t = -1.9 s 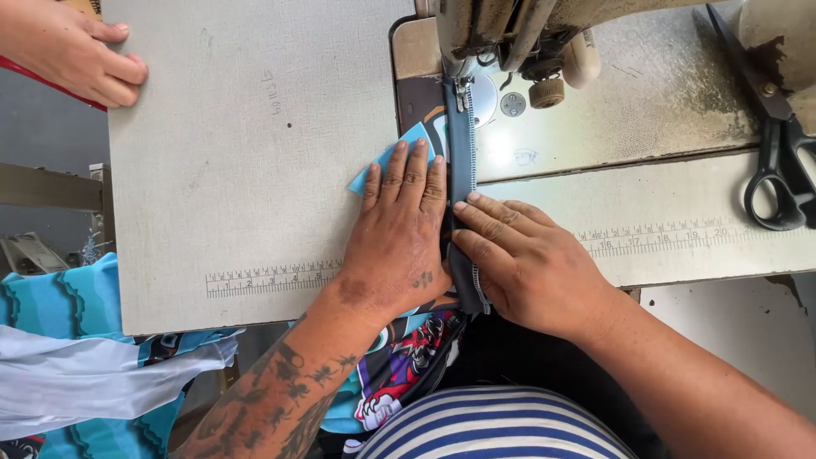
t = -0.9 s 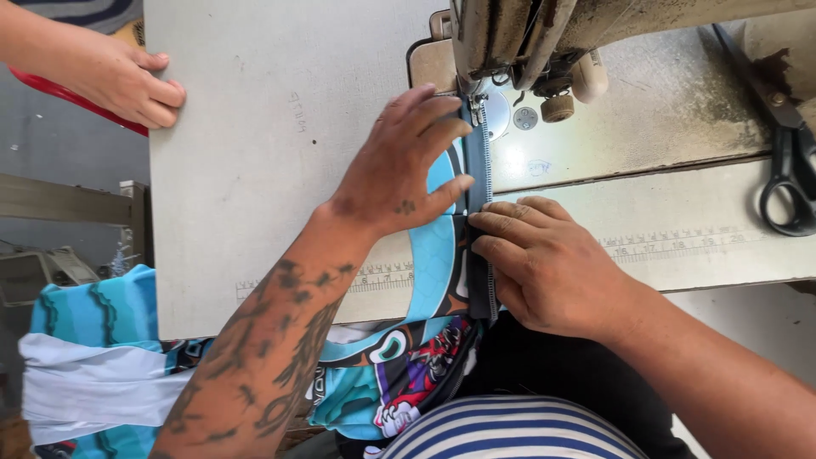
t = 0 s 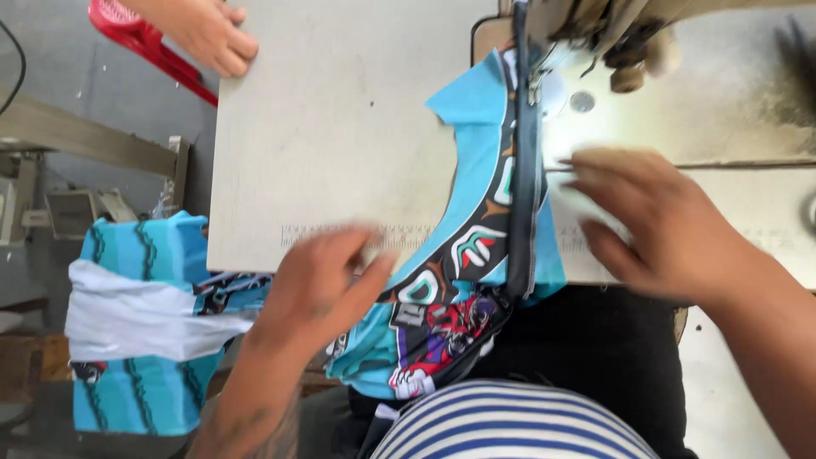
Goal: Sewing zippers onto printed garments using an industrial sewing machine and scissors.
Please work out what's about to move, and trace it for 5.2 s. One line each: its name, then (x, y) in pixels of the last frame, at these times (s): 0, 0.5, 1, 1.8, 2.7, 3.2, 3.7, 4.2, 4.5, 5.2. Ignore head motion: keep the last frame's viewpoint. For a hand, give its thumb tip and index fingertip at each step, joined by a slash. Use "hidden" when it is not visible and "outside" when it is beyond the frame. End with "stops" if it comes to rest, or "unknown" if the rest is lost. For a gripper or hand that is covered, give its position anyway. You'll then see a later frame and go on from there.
turquoise printed garment: (449, 283) (416, 264) (393, 233) (393, 215) (390, 221) (415, 226) (425, 215) (444, 207) (421, 196) (399, 191)
dark gray zipper: (525, 204) (525, 204) (510, 214) (614, 212) (528, 215) (533, 215) (516, 226) (498, 220) (520, 209) (536, 217)
left hand: (393, 259)/(382, 253) (296, 207)/(284, 201) (509, 295)/(497, 275) (577, 248)/(548, 161) (519, 297)/(522, 253) (530, 187)/(539, 122) (526, 148)/(543, 66) (520, 95)/(512, 23) (438, 222)/(417, 145) (558, 287)/(544, 201)
right hand: (589, 222)/(569, 182) (524, 332)/(516, 334) (558, 346)/(554, 328) (612, 180)/(592, 122) (541, 300)/(517, 243) (525, 295)/(520, 243) (532, 245)/(521, 189) (523, 209)/(518, 161) (514, 249)/(510, 211) (543, 284)/(525, 209)

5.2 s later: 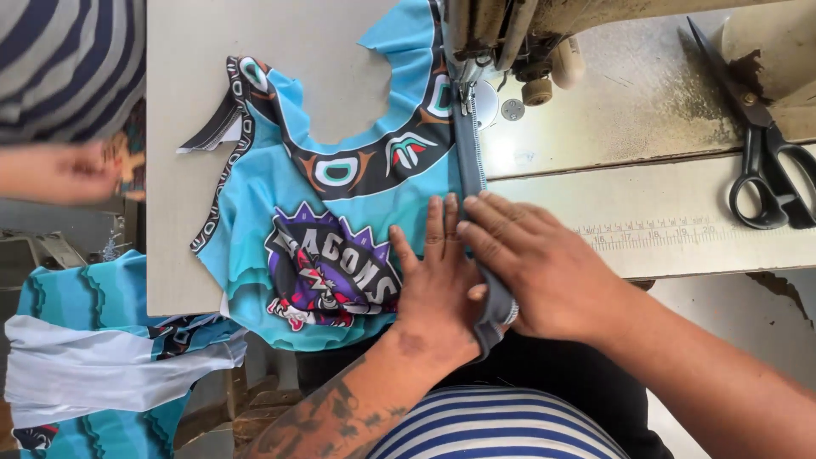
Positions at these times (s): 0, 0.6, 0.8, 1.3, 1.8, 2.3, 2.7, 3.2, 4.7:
turquoise printed garment: (338, 217) (335, 217) (336, 217) (355, 217) (368, 206) (354, 198) (322, 183) (322, 183) (329, 164)
dark gray zipper: (478, 229) (470, 220) (469, 219) (472, 222) (467, 213) (455, 245) (557, 217) (545, 223) (469, 210)
left hand: (506, 296)/(482, 214) (467, 305)/(465, 233) (469, 306)/(466, 237) (468, 180)/(457, 123) (464, 131)/(467, 46) (383, 170)/(333, 113) (504, 350)/(499, 316) (437, 439)/(450, 369) (471, 305)/(473, 229)
right hand: (486, 299)/(460, 226) (491, 325)/(448, 254) (496, 332)/(449, 255) (455, 308)/(449, 243) (447, 208)/(452, 180) (448, 237)/(447, 188) (616, 108)/(560, 107) (584, 178)/(509, 128) (464, 294)/(455, 239)

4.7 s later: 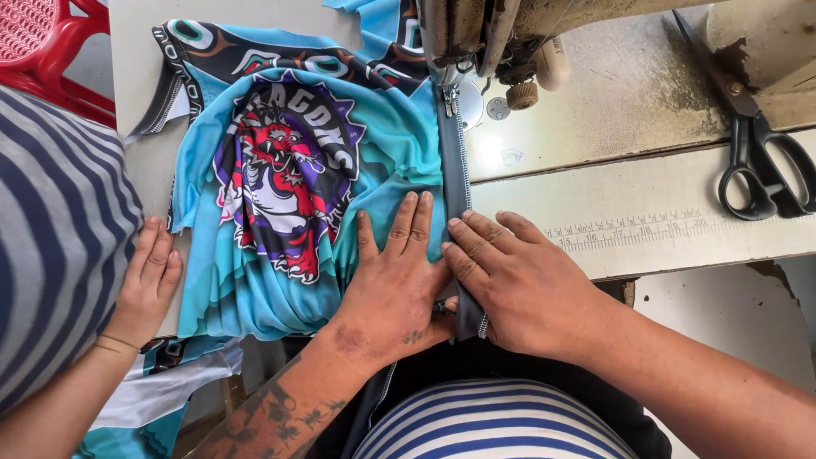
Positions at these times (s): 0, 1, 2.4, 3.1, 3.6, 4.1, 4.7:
turquoise printed garment: (312, 179) (313, 168) (305, 181) (292, 165) (290, 151) (297, 169) (285, 172)
dark gray zipper: (459, 217) (458, 214) (455, 184) (460, 184) (458, 206) (456, 184) (445, 192)
left hand: (465, 312)/(464, 235) (448, 142)/(425, 77) (453, 273)/(448, 199) (417, 170)/(424, 154) (450, 139)/(445, 35) (428, 212)/(430, 145) (445, 178)/(436, 143)
right hand: (458, 303)/(446, 246) (435, 230)/(443, 186) (470, 262)/(433, 204) (451, 268)/(446, 216) (433, 223)/(447, 192) (480, 252)/(440, 213) (465, 237)/(460, 157)

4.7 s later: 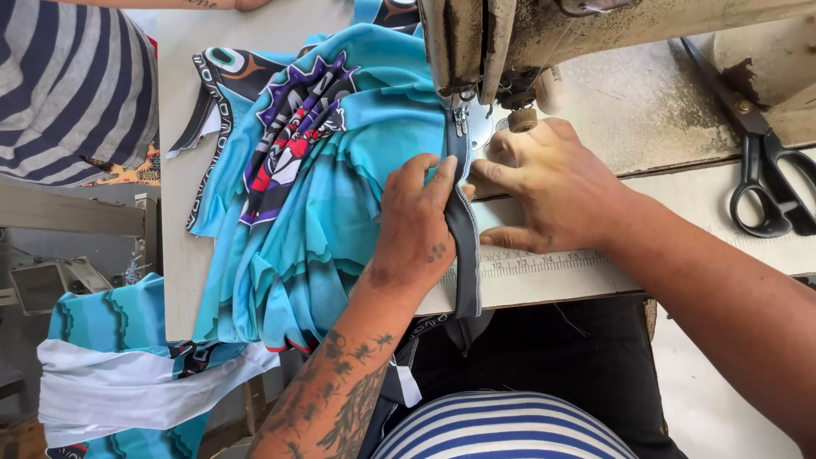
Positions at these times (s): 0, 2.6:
black scissors: (755, 134) (670, 203)
left hand: (460, 191)/(452, 158) (455, 201)/(443, 190)
right hand: (479, 247)/(474, 171) (730, 243)/(692, 199)

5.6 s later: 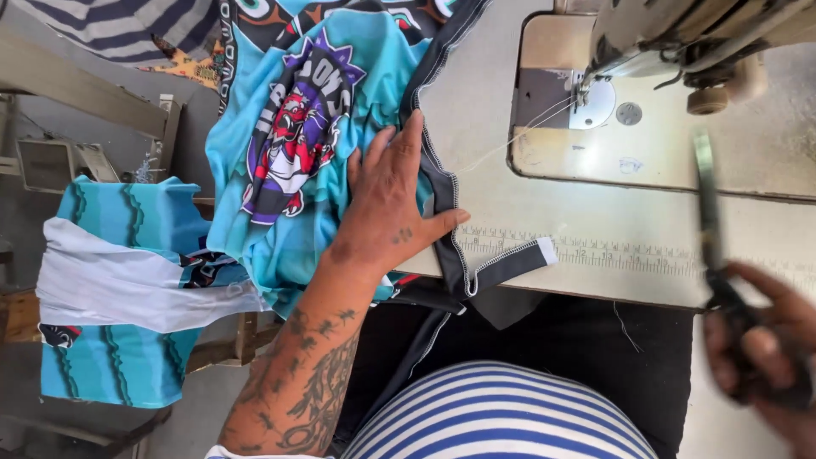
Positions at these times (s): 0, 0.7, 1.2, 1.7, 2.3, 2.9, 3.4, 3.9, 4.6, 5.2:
turquoise printed garment: (319, 147) (349, 163) (313, 123) (492, 315) (519, 318) (544, 332) (521, 309) (538, 316) (539, 286) (532, 291)
dark gray zipper: (431, 159) (426, 144) (430, 123) (555, 272) (591, 299) (632, 327) hidden hidden hidden hidden
black scissors: (717, 280) (779, 250) outside stops
left hand: (464, 213)/(416, 114) (483, 7)/outside outside (469, 186)/(468, 141) (491, 206)/(476, 159) (606, 211)/(555, 230) (588, 160)/(582, 123) (585, 268)/(585, 207) (602, 217)/(593, 124) (595, 220)/(604, 127)
right hand: (764, 335)/(732, 262) (770, 312)/(785, 258) (507, 286)/(489, 221) (659, 445)/(650, 424) (557, 176)/(564, 177) (594, 256)/(574, 242) (566, 311)/(553, 335) (576, 226)/(587, 164) (590, 169)/(607, 96) (602, 169)/(615, 95)

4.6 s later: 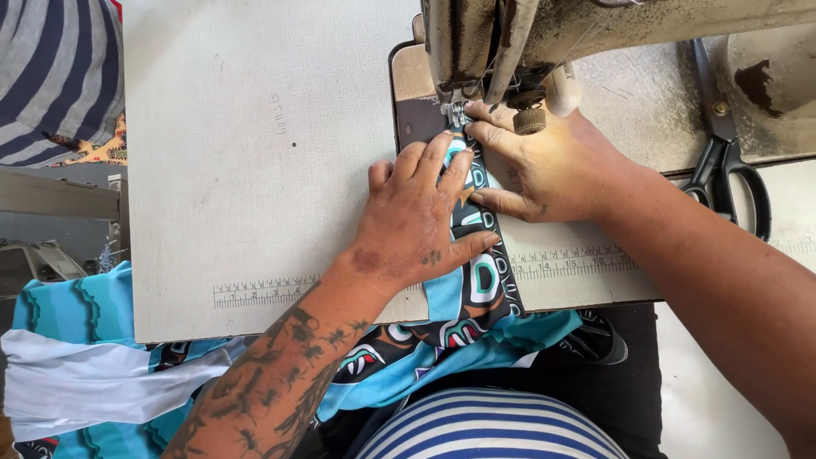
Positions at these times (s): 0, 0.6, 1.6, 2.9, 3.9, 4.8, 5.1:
turquoise printed garment: (449, 325) (445, 331) (478, 302) (443, 316) (440, 289) (452, 299) (475, 314)
left hand: (497, 242)/(466, 155) (492, 245)/(475, 156) (460, 184)/(453, 135) (466, 176)/(452, 122) (447, 110)/(444, 66) (464, 180)/(474, 141) (474, 199)/(477, 159)
right hand: (471, 200)/(470, 127) (478, 200)/(476, 125) (506, 263)/(489, 208) (502, 263)/(471, 211) (504, 204)/(473, 158) (537, 365)/(538, 364) (652, 422)/(622, 416)

